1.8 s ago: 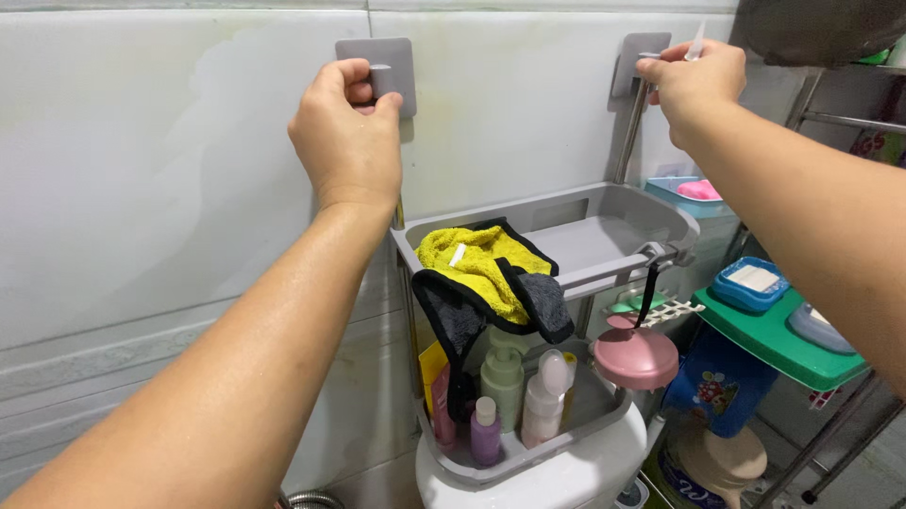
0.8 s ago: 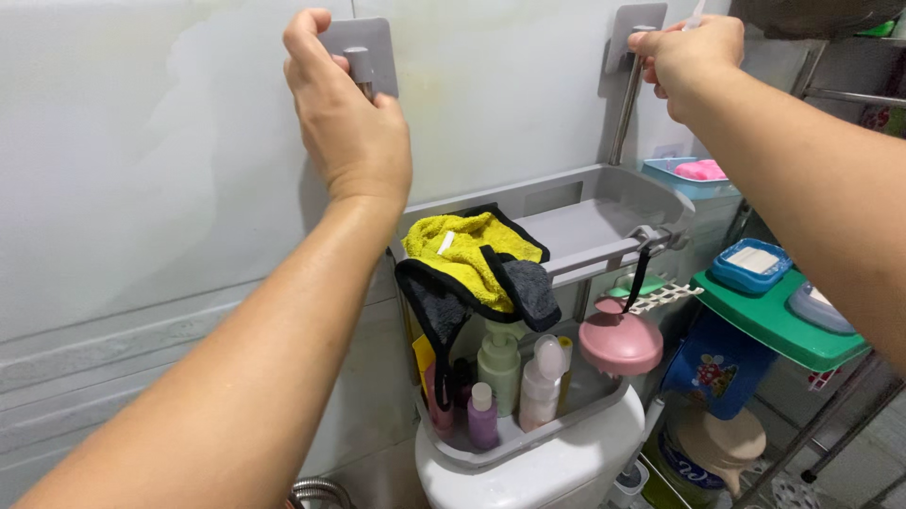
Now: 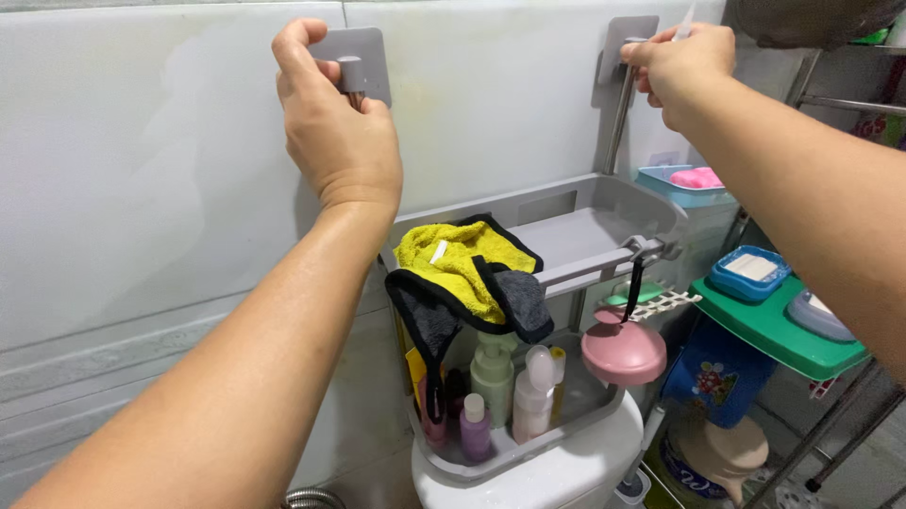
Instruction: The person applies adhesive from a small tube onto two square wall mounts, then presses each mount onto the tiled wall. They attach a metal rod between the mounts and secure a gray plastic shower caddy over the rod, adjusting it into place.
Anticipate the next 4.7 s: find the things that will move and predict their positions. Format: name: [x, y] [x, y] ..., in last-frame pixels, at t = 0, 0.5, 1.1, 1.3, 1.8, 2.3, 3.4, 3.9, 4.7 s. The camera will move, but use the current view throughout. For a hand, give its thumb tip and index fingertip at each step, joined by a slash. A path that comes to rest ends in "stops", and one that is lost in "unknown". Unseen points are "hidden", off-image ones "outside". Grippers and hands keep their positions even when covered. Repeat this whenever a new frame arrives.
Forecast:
small glue tube: [684, 30] [684, 30] [663, 31] [662, 33] [672, 29] [674, 27] [681, 3] [660, 31] [654, 31]
gray square wall mount: [350, 71] [346, 70] [347, 71] [348, 72] [348, 72] [351, 71] [355, 47] [373, 72] [386, 82]
gray two-tier shower caddy with metal rods: [528, 321] [527, 322] [526, 325] [523, 325] [521, 321] [523, 320] [534, 318] [541, 341] [552, 334]
left hand: [355, 102]/[312, 32] [356, 101]/[330, 48] [363, 85]/[343, 56] [363, 86]/[343, 54] [363, 87]/[342, 53] [366, 83]/[345, 49] [368, 68]/[348, 26] [393, 99]/[365, 58] [380, 52]/[375, 31]
right hand: [623, 52]/[641, 51] [626, 53]/[645, 53] [629, 55]/[646, 62] [627, 58]/[646, 65] [628, 57]/[652, 58] [625, 54]/[650, 56] [626, 48]/[650, 61] [618, 77]/[647, 55] [612, 69]/[649, 49]

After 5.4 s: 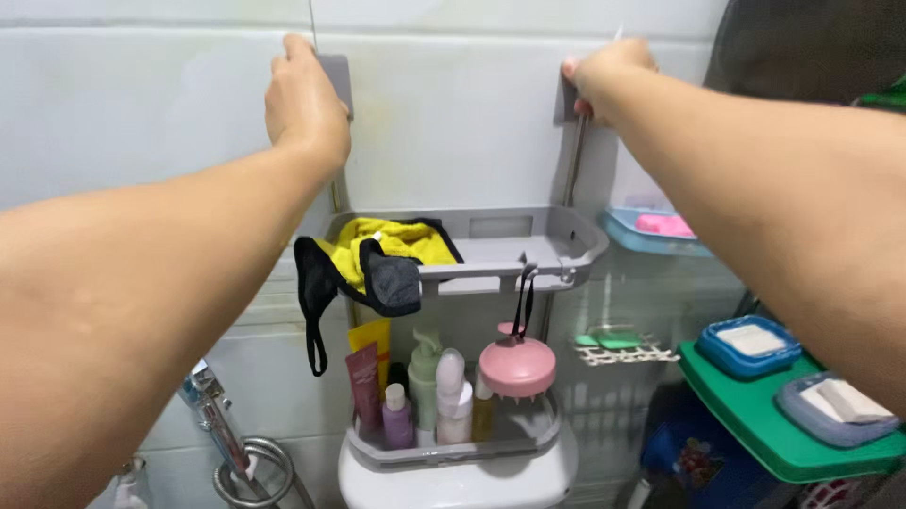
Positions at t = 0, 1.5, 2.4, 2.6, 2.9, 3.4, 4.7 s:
small glue tube: [617, 38] [631, 32] [615, 56] [618, 65] [622, 54] [643, 53] [637, 82]
gray square wall mount: [324, 88] [324, 63] [316, 72] [323, 77] [330, 77] [321, 66] [332, 70]
gray square wall mount: [576, 89] [582, 68] [581, 74] [587, 79] [584, 80] [582, 90] [585, 77]
gray two-tier shower caddy with metal rods: [456, 331] [457, 307] [457, 313] [460, 320] [463, 313] [458, 323] [460, 315]
left hand: [326, 107]/[299, 57] [315, 57]/[315, 61] [311, 73]/[306, 36] [323, 67]/[328, 47] [316, 75]/[318, 54] [293, 62]/[308, 70] [320, 85]/[318, 72]
right hand: [572, 56]/[598, 65] [567, 54]/[588, 74] [560, 92]/[610, 69] [558, 84]/[616, 65] [567, 70]/[600, 84] [589, 56]/[596, 77] [593, 98]/[611, 93]

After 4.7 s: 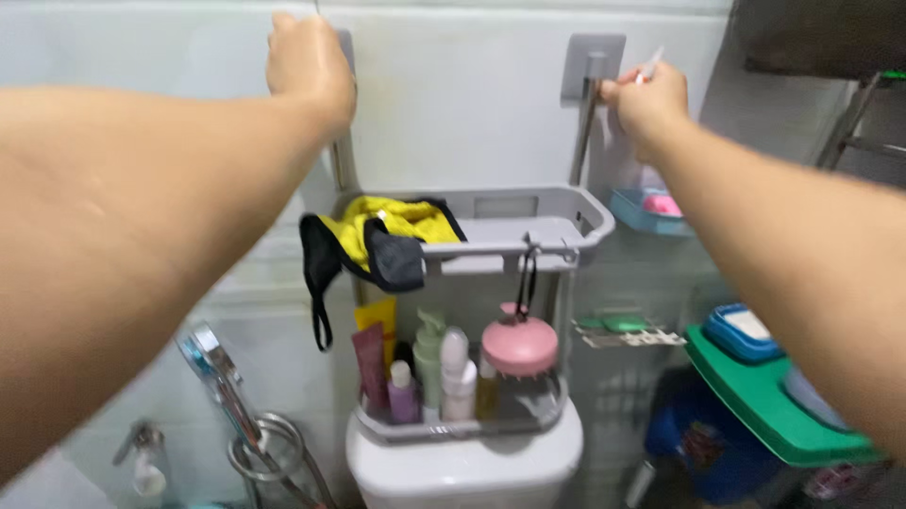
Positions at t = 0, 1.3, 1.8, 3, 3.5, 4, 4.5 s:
small glue tube: [647, 71] [640, 54] [600, 85] [566, 174] [561, 144] [556, 109] [550, 67]
gray square wall mount: [337, 61] [311, 41] [295, 58] stops
gray square wall mount: [593, 66] [583, 64] [559, 69] [571, 70] [575, 72] [577, 71] [587, 79]
left hand: [324, 76]/[323, 63] [332, 47]/[312, 20] [574, 86]/[566, 102] [549, 182]/[547, 181] [538, 192]/[545, 186] [550, 189]/[551, 183] [561, 70]/[555, 77]
right hand: [601, 88]/[620, 83] [586, 84]/[633, 65] [594, 91]/[604, 84] [562, 84]/[582, 95] [559, 84]/[581, 90] [562, 84]/[578, 94] [550, 89]/[543, 102]

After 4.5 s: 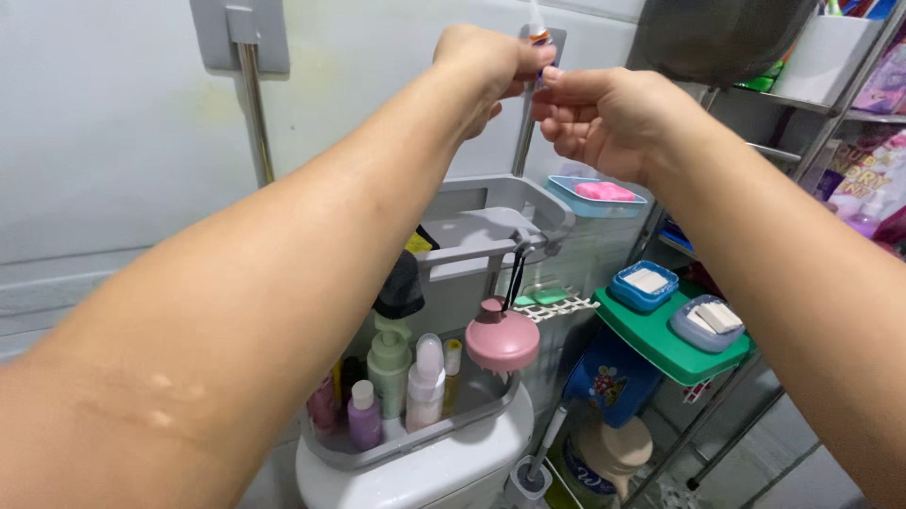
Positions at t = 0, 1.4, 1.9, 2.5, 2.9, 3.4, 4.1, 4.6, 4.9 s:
small glue tube: [541, 49] [766, 163] [616, 65] outside [525, 13] [525, 13] [529, 58] stops
gray square wall mount: [541, 57] [541, 57] [541, 57] [550, 46] stops
left hand: [555, 54]/[544, 61] [786, 153]/[770, 166] [531, 3]/[510, 6] [513, 10]/[502, 1] [520, 19]/[517, 15] [501, 9]/[518, 5] [502, 52]/[505, 49] [518, 72]/[511, 81] [515, 61]/[525, 69]
right hand: [559, 76]/[547, 90] [829, 263]/[798, 266] [620, 114]/[618, 115] [547, 57]/[569, 51] stops

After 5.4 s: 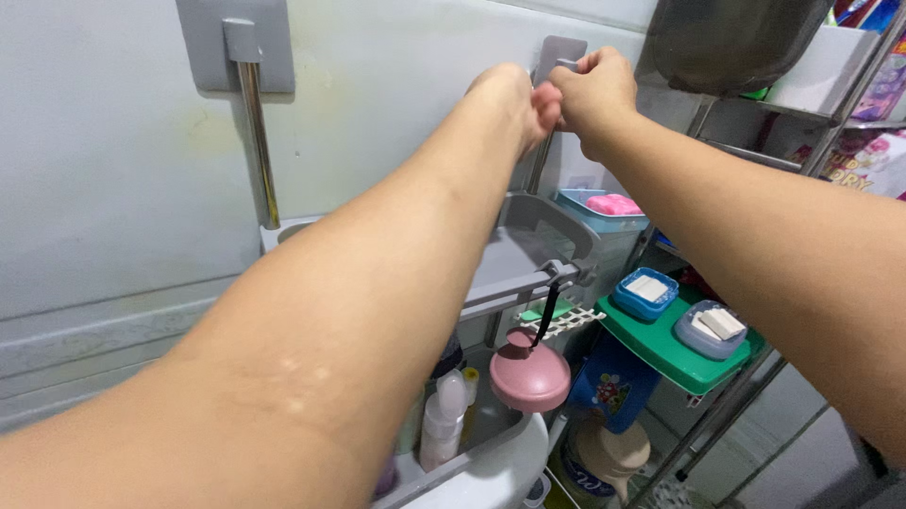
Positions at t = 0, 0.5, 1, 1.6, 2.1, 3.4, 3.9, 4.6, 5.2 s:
small glue tube: [534, 76] [530, 91] [546, 81] [503, 133] hidden [517, 76] [504, 83] [520, 97] [517, 89]
gray square wall mount: [559, 65] [558, 65] [557, 52] [533, 74] [539, 82] [542, 63] [562, 76] [570, 86] [545, 83]
left hand: [516, 79]/[532, 86] [512, 104]/[530, 118] [545, 86]/[548, 101] [510, 126]/[506, 122] [505, 102]/[501, 122] [558, 89]/[536, 110] [547, 90]/[518, 112] [563, 102]/[534, 125] [561, 106]/[530, 125]
right hand: [558, 79]/[577, 74] [556, 67]/[572, 73] [548, 57]/[570, 66] [539, 66]/[547, 76] [540, 79]/[545, 90] [552, 55]/[565, 84] [576, 59]/[592, 79] [579, 64]/[596, 84] [563, 67]/[571, 82]

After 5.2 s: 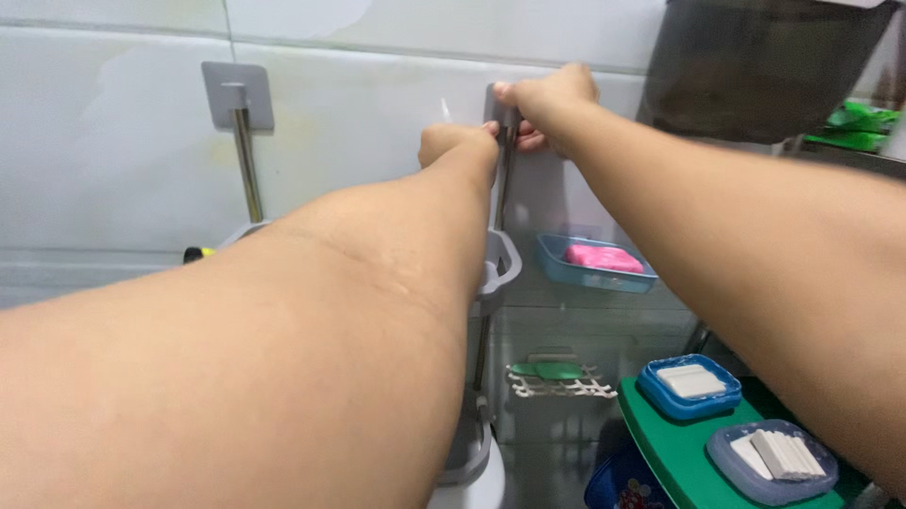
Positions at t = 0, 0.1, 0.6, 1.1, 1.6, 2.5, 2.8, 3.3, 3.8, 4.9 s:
small glue tube: [447, 115] [451, 124] [509, 80] [507, 80] [360, 171] [295, 211] [289, 203] [289, 187] [315, 162] [681, 436]
left hand: [495, 130]/[470, 148] [498, 139]/[472, 150] [490, 117]/[488, 99] [489, 118]/[488, 89] [369, 125]/[397, 191] [285, 158]/[296, 157] [276, 152]/[292, 149] [282, 120]/[291, 147] [308, 114]/[315, 140] [763, 415]/[751, 414]
right hand: [504, 95]/[522, 109] [513, 121]/[525, 118] [537, 131]/[551, 124] [538, 119]/[555, 107] [362, 193]/[362, 177] [283, 208]/[293, 216] [278, 197]/[283, 207] [281, 170]/[271, 176] [307, 157]/[298, 171] [701, 464]/[690, 458]

